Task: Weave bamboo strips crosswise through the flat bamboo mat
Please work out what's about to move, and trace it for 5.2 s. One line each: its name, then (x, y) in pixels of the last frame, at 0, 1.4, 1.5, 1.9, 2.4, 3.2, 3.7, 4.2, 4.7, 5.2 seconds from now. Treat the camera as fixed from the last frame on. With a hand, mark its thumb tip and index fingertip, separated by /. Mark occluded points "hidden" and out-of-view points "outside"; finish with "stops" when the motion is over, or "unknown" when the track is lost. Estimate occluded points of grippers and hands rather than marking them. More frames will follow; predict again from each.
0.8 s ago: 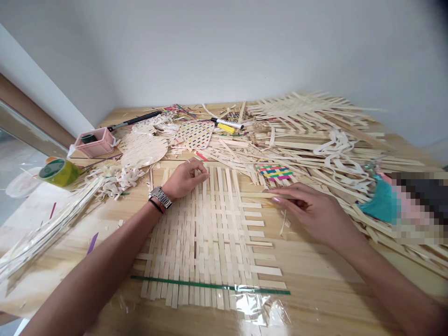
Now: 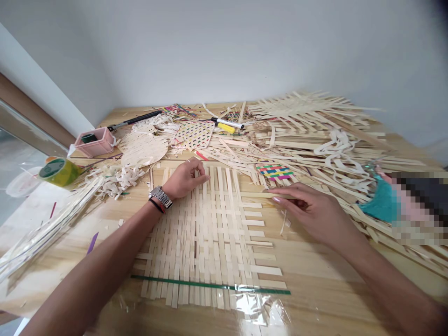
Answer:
left hand: (209, 177)/(202, 179) (207, 168)/(202, 172) (205, 167)/(201, 171) (199, 162)/(199, 167) (191, 160)/(193, 164) (189, 174)/(197, 166) (187, 176)/(199, 168) (189, 173)/(196, 165) stops

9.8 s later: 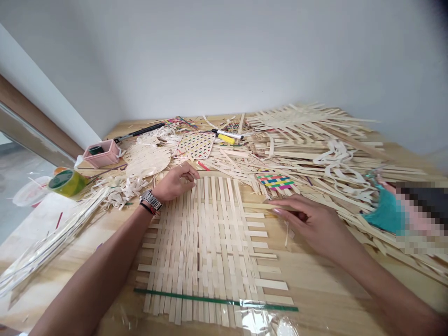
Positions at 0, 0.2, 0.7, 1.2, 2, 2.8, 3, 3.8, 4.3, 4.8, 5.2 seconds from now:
left hand: (196, 185)/(199, 179) (199, 186)/(200, 180) (198, 186)/(199, 176) (197, 187)/(196, 186) (199, 187)/(199, 187) (199, 186)/(199, 185) (199, 186)/(199, 184) (199, 186)/(199, 186) (199, 187)/(200, 186) (199, 182)/(198, 182) (190, 172)/(191, 173)
right hand: (273, 208)/(267, 206) (273, 208)/(267, 206) (274, 208)/(268, 206) (282, 206)/(277, 205) (283, 204)/(274, 203) (279, 205)/(273, 202) (280, 205)/(273, 202) (276, 206)/(270, 205) (276, 205)/(269, 203) (277, 203)/(272, 203) (286, 199)/(284, 191)

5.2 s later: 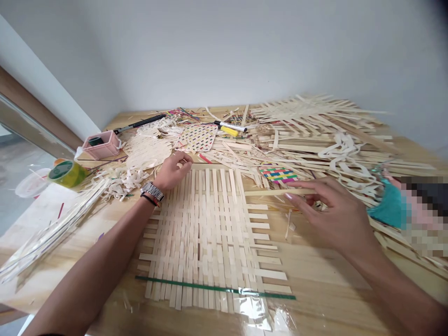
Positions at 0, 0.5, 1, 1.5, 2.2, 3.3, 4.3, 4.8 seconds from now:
left hand: (191, 164)/(192, 165) (187, 165)/(190, 170) (192, 165)/(192, 170) (192, 165)/(189, 171) (197, 169)/(194, 169) (197, 174)/(197, 176) stops
right hand: (288, 191)/(286, 184) (287, 194)/(278, 191) (287, 194)/(277, 192) (285, 194)/(277, 190) (285, 194)/(276, 190) (284, 199)/(278, 197) (282, 200)/(274, 198) (278, 202)/(270, 195)

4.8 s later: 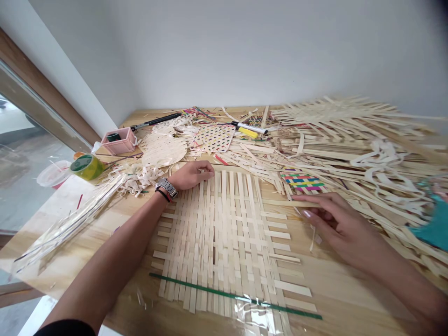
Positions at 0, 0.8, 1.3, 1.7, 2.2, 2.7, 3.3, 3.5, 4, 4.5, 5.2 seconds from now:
left hand: (214, 174)/(212, 177) (214, 175)/(213, 177) (214, 174)/(212, 176) (214, 173)/(211, 176) (201, 163)/(202, 153) (192, 178)/(197, 165) (194, 186)/(202, 170) (193, 185)/(203, 169) (192, 185)/(204, 168) (192, 185)/(201, 170) (189, 189)/(203, 166)
right hand: (303, 210)/(292, 201) (301, 210)/(292, 204) (310, 207)/(292, 201) (311, 205)/(293, 198) (310, 204)/(291, 198) (304, 206)/(291, 201) (300, 212)/(293, 205) stops

